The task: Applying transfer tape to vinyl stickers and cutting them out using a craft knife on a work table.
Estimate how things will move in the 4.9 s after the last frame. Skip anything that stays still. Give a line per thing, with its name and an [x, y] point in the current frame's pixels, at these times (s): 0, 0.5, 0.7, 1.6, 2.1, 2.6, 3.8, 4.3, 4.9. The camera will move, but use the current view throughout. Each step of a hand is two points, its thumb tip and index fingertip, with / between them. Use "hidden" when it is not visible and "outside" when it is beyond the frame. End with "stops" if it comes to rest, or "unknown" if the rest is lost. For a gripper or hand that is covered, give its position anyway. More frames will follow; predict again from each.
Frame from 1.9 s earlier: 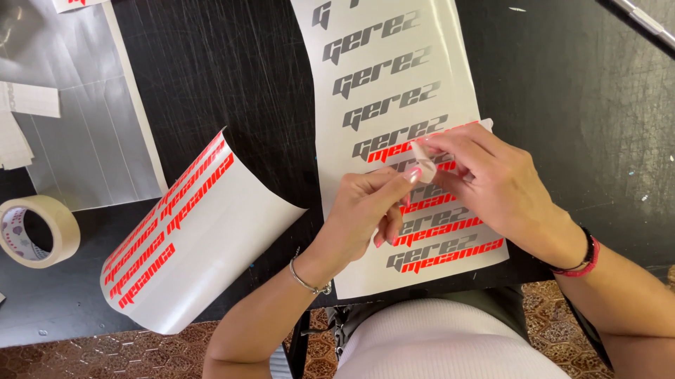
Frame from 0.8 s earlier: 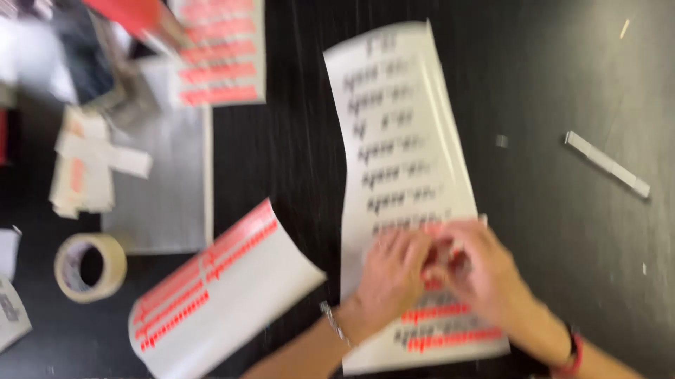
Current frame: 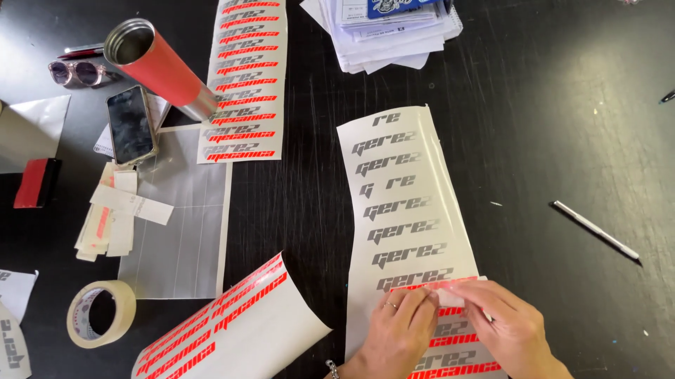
strip of translucent transfer tape: [447, 292] [448, 286] [459, 289] [452, 291] [450, 290] [450, 299] [461, 309] [468, 310] [474, 311]
left hand: [435, 300]/[433, 299] [437, 304]/[439, 290] [442, 307]/[438, 297] [449, 329]/[439, 282] [449, 329]/[431, 276] [452, 339]/[432, 284] [453, 349]/[441, 287] [451, 333]/[445, 294] [448, 330]/[448, 293]
right hand: [463, 297]/[450, 289] [455, 300]/[453, 309] [441, 304]/[438, 298] [458, 296]/[452, 297] [466, 301]/[476, 309] [461, 308]/[469, 313] [480, 323]/[481, 315] [489, 319]/[491, 315] [499, 317]/[504, 317]

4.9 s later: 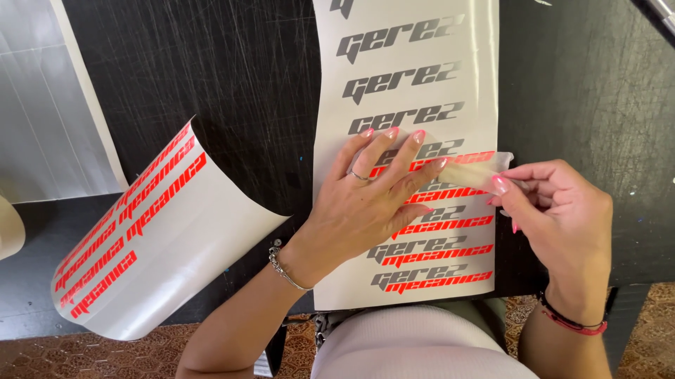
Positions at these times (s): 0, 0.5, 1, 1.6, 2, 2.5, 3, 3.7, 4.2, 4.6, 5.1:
strip of translucent transfer tape: [467, 174] [478, 174] [498, 170] [490, 174] [498, 172] [502, 176] [515, 177] [528, 175] [548, 177] [508, 217] [428, 297]
left hand: [435, 205]/[441, 159] [436, 204]/[439, 157] [435, 200]/[449, 157] [460, 202]/[460, 157] [450, 196]/[454, 156] [460, 212]/[469, 151] [457, 208]/[470, 153] [473, 215]/[492, 151] [473, 212]/[489, 154] [480, 197]/[500, 146] [418, 291]/[426, 270]
right hand: [499, 180]/[504, 179] [515, 178]/[522, 177] [540, 172]/[547, 171] [524, 178]/[532, 177] [539, 176]/[546, 176] [542, 178]/[549, 180] [558, 181]/[569, 182] [570, 174]/[578, 176] [611, 181]/[617, 181] unknown

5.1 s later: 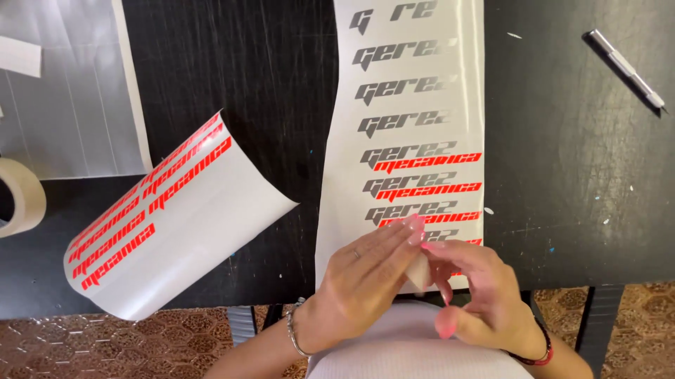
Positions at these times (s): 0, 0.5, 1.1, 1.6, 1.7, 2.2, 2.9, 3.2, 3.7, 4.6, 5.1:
strip of translucent transfer tape: [419, 268] [383, 290] [347, 283] [370, 236] [375, 248] [328, 236] [317, 168] [279, 196] [254, 220] [224, 191] [226, 182]
curled sheet of red mecanica decals: [176, 219] [176, 219] [176, 219] [176, 219] [176, 219] [176, 219] [176, 219] [176, 219] [176, 219] [200, 223] [210, 215]
left hand: [410, 263]/[417, 237] [367, 262]/[396, 275] [342, 284]/[356, 295] [373, 304]/[423, 269] [391, 329]/[429, 294] [309, 197]/[310, 195] [236, 183]/[227, 164] [215, 232]/[214, 222] [181, 258]/[190, 263] [188, 213]/[188, 231] [195, 200]/[196, 218]
right hand: [443, 316]/[436, 245] [421, 220]/[380, 202] [362, 233]/[342, 228] [379, 220]/[368, 215] [370, 229]/[378, 233] [376, 269]/[364, 274] [386, 161]/[405, 116] [357, 149]/[360, 138] [342, 165]/[345, 160] [267, 147]/[273, 145] [253, 145]/[270, 133]

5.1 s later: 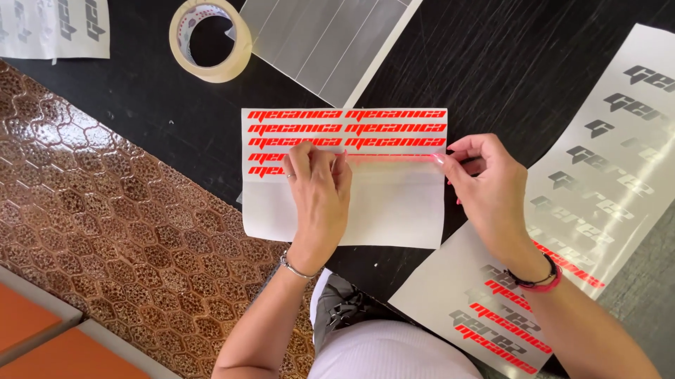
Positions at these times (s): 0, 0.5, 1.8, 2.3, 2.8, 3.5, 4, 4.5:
silver craft knife: outside outside outside outside outside outside [595, 341] [585, 338]
curled sheet of red mecanica decals: [344, 177] [344, 177] [342, 175] [341, 174] [335, 164] stops
left hand: [340, 157]/[333, 172] [341, 157]/[333, 172] [344, 156]/[333, 171] [339, 155]/[331, 167] [434, 225]/[428, 202] [531, 297]/[578, 245] [541, 300]/[576, 262] [541, 299]/[580, 265]
right hand: [439, 155]/[454, 154] [441, 156]/[456, 155] [377, 177]/[371, 171] [474, 180]/[442, 162] unknown

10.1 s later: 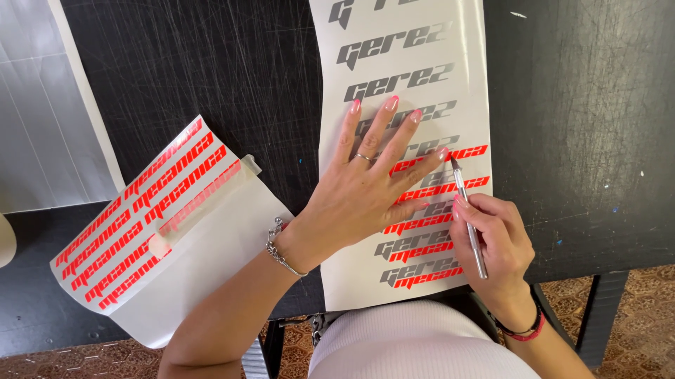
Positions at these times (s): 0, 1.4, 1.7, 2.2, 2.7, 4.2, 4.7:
silver craft knife: [469, 218] [473, 217] [473, 217] [489, 221] [456, 205] [502, 169] [504, 171]
left hand: [437, 203]/[445, 149] [436, 207]/[427, 130] [438, 208]/[433, 135] [441, 217]/[457, 157] [433, 215]/[411, 114] [417, 206]/[399, 126] [415, 206]/[398, 126]
right hand: [462, 207]/[460, 204] [463, 208]/[465, 203] [464, 209]/[466, 204] [482, 211]/[490, 197] [436, 200]/[441, 189] [481, 157]/[471, 167] [485, 159]/[476, 169]

